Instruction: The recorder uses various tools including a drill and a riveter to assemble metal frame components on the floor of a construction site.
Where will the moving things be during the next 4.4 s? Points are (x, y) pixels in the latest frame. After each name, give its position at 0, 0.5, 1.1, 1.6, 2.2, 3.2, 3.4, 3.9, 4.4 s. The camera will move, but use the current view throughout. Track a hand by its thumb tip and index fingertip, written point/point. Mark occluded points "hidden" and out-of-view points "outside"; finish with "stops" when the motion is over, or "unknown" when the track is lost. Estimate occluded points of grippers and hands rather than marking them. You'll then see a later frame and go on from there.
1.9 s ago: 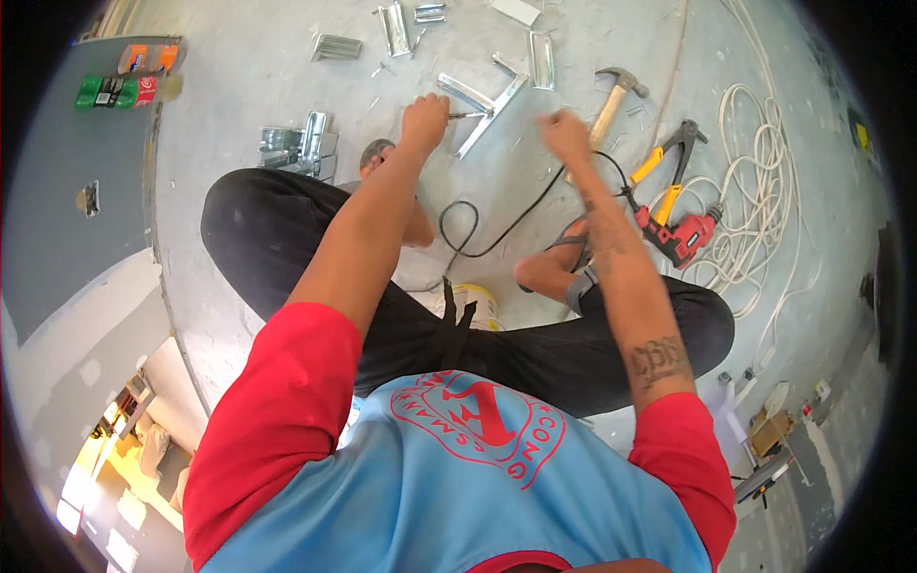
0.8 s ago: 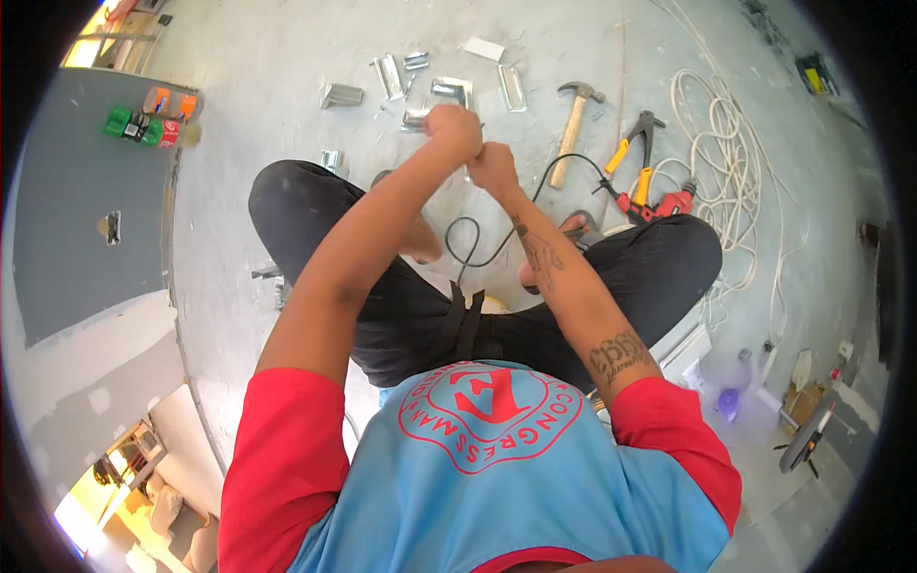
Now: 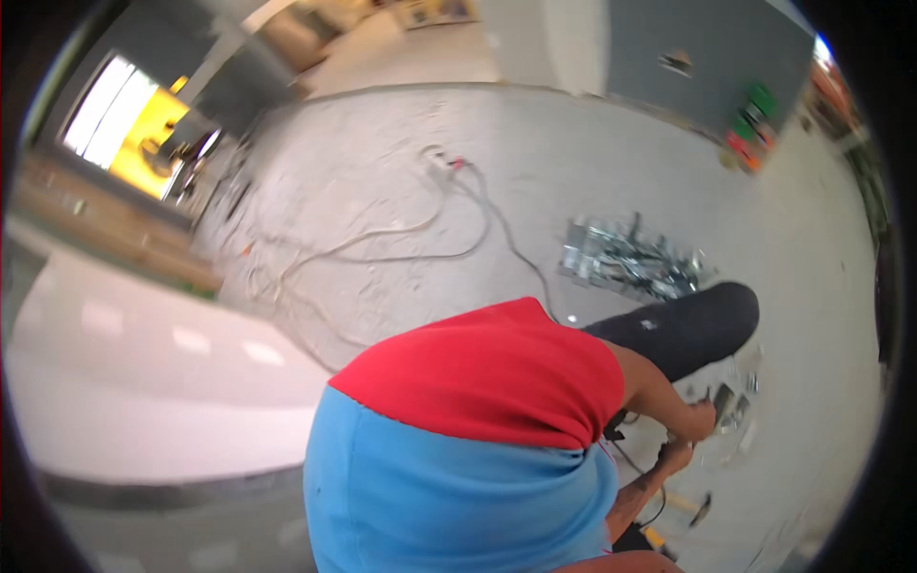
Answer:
F-shaped metal frame: (728, 407) (756, 401) (766, 488) (728, 529) (714, 542) (736, 513) (750, 490) (739, 456) (725, 466)
locking C-clamp pliers: (702, 418) (728, 418) (745, 460) (730, 488) (743, 491) (695, 424) (687, 413) stops
left hand: (679, 429)/(686, 424) (737, 387)/(739, 383) (748, 438)/(750, 435) (728, 450)/(738, 479) (743, 464)/(741, 485) (736, 500)/(718, 507) (731, 484)/(728, 488) (720, 441)/(720, 432) (716, 432)/(719, 443)
right hand: (683, 427)/(670, 437) (729, 415)/(727, 399) (726, 475)/(736, 487) (701, 509)/(707, 505) (713, 527)/(718, 525) (720, 531)/(731, 491) (720, 505)/(697, 488) (715, 468)/(721, 485) (704, 465)/(697, 477)

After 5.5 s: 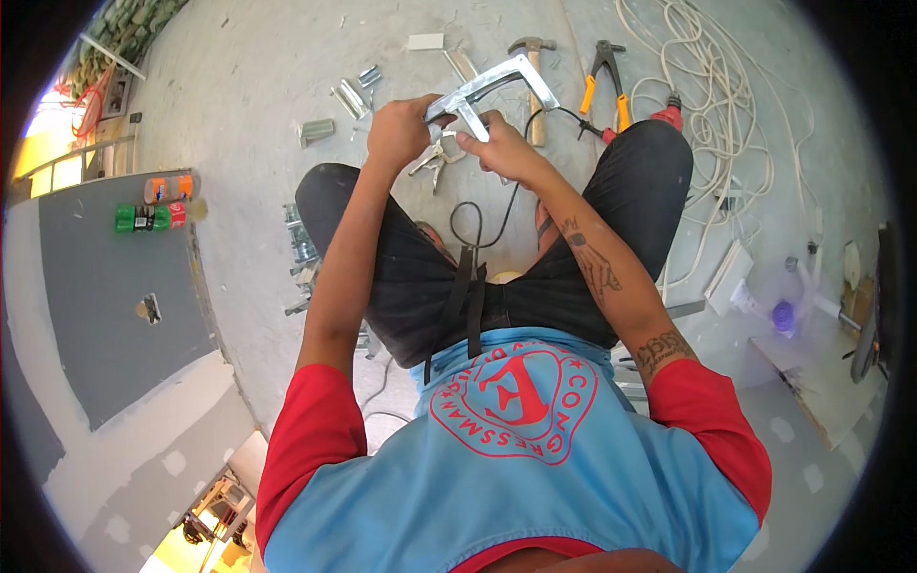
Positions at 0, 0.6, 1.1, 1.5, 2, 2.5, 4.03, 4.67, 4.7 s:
F-shaped metal frame: (473, 92) (469, 90) (477, 81) (478, 75) (472, 86) (452, 106) (440, 120) (327, 88) (314, 85)
left hand: (437, 118)/(445, 95) (450, 115)/(436, 104) (449, 103)/(438, 85) (448, 102)/(435, 72) (449, 119)/(441, 122) (436, 120)/(451, 148) (433, 136)/(440, 162) (323, 92)/(346, 98) (312, 92)/(338, 94)
right hand: (457, 131)/(478, 125) (447, 136)/(463, 127) (461, 139)/(469, 116) (462, 127)/(481, 102) (472, 135)/(479, 113) (479, 156)/(466, 123) (470, 175)/(462, 142) (539, 59)/(540, 58) (531, 69)/(532, 74)

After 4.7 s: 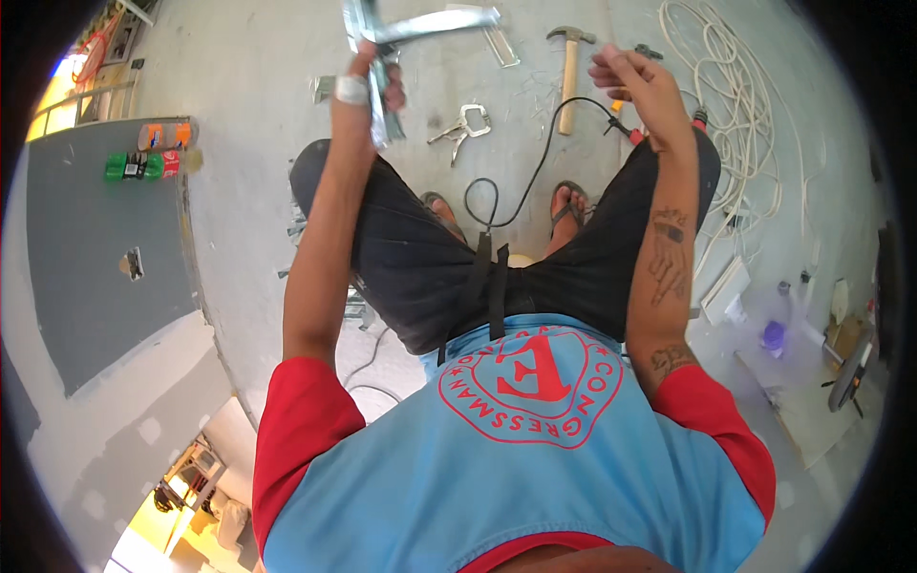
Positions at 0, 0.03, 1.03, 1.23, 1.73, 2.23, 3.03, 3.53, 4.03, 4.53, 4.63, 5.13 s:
F-shaped metal frame: (372, 34) (358, 30) (344, 13) (357, 18) (428, 18) (419, 20) (455, 20) (455, 19) (449, 18) stops
locking C-clamp pliers: (463, 130) (463, 130) (487, 98) (531, 95) (507, 76) (488, 95) (482, 70) (483, 77) (476, 71) (481, 70) stops
left hand: (368, 38)/(390, 49) (356, 36)/(382, 44) (337, 28)/(373, 39) (359, 24)/(379, 47) (436, 27)/(442, 52) (425, 26)/(438, 49) (458, 35)/(472, 53) (458, 32)/(472, 50) (454, 33)/(470, 48) (449, 35)/(468, 54) (443, 35)/(467, 53) (432, 33)/(468, 51)
right hand: (603, 51)/(596, 50) (587, 58)/(581, 63) (486, 106)/(486, 112) (532, 110)/(531, 109) (529, 117)/(528, 95) (530, 122)/(529, 106) (528, 105)/(528, 83) (507, 105)/(520, 88) (494, 98)/(523, 79) (489, 105)/(534, 112) (493, 104)/(537, 109) (500, 88)/(537, 98)

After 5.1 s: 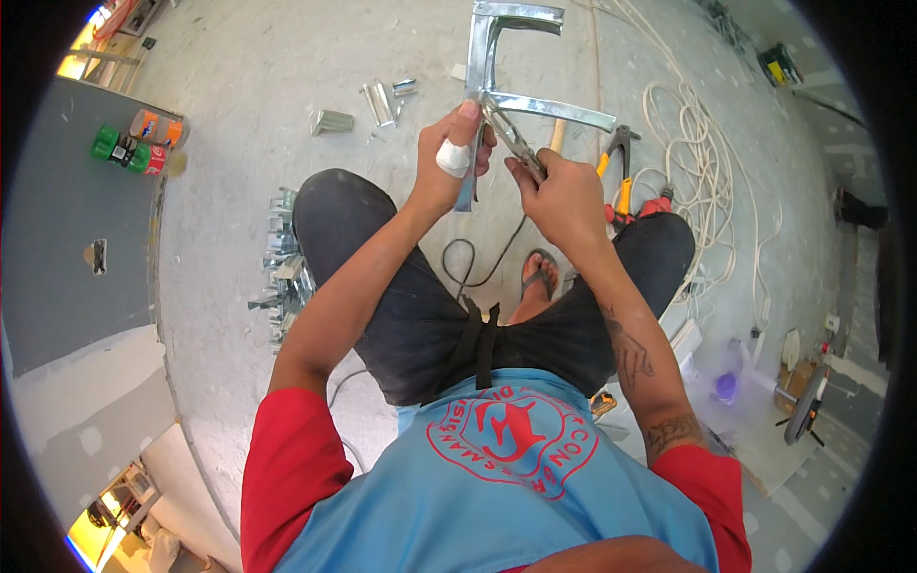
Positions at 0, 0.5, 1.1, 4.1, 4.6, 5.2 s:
F-shaped metal frame: (481, 86) (483, 83) (507, 82) (484, 194) stops
locking C-clamp pliers: (517, 145) (525, 147) (525, 133) (450, 207) stops
left hand: (470, 99)/(491, 121) (468, 101)/(499, 108) (489, 104)/(465, 79) unknown

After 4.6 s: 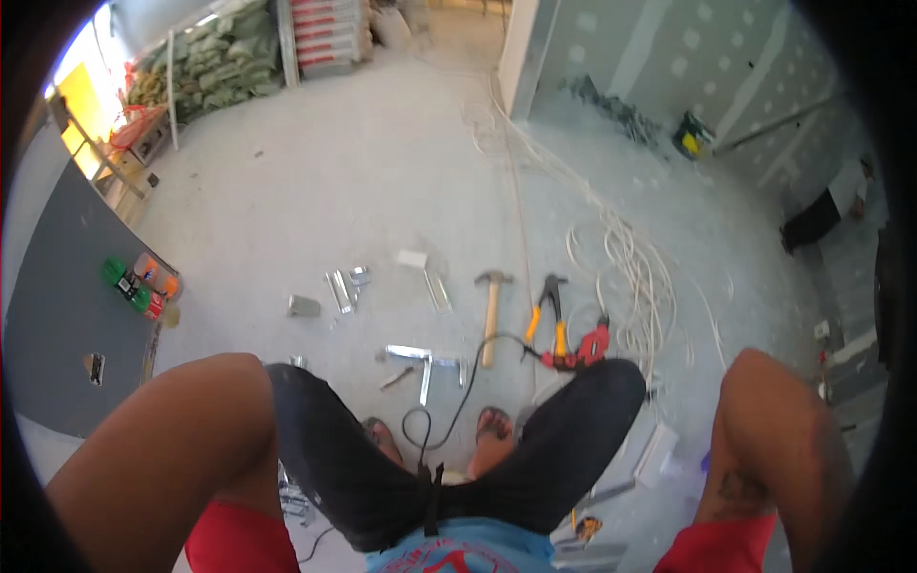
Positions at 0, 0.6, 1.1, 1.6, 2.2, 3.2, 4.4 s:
locking C-clamp pliers: (400, 375) (400, 375) (394, 379) (399, 339) (401, 335) (403, 333) (411, 334)
red corded drill: (587, 348) (587, 348) (585, 349) (590, 341) (668, 277) (434, 321) (438, 322)
right hand: (819, 302)/(801, 244) (631, 297)/(627, 300) (581, 354)/(564, 367) (614, 347)/(605, 352) (716, 297)/(702, 270) (464, 325)/(476, 315) (453, 334)/(464, 321)

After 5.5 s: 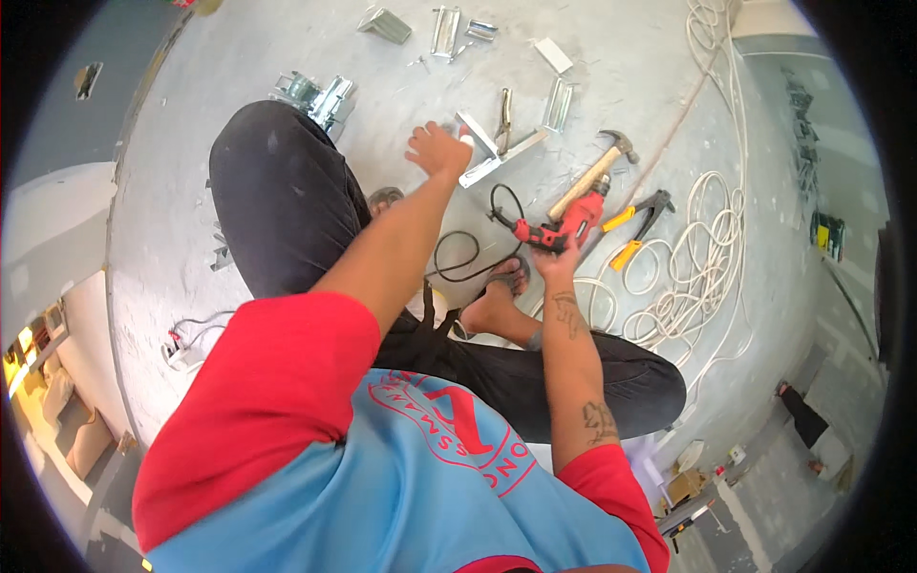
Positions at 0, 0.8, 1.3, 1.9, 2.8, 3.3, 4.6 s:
F-shaped metal frame: (496, 158) (504, 141) (645, 67) (770, 191) (809, 203) (802, 330) (581, 321)
locking C-clamp pliers: (504, 119) (528, 110) (718, 91) (854, 217) (851, 290) hidden (621, 379)
left hand: (465, 131)/(426, 127) (464, 137)/(445, 133) (653, 26)/outside unknown
right hand: (580, 227)/(563, 219) (553, 128)/(528, 142) (717, 125)/(691, 78) (841, 277)/(817, 172) (858, 285)/(871, 238) (863, 342)/(880, 298) (653, 393)/(652, 290)

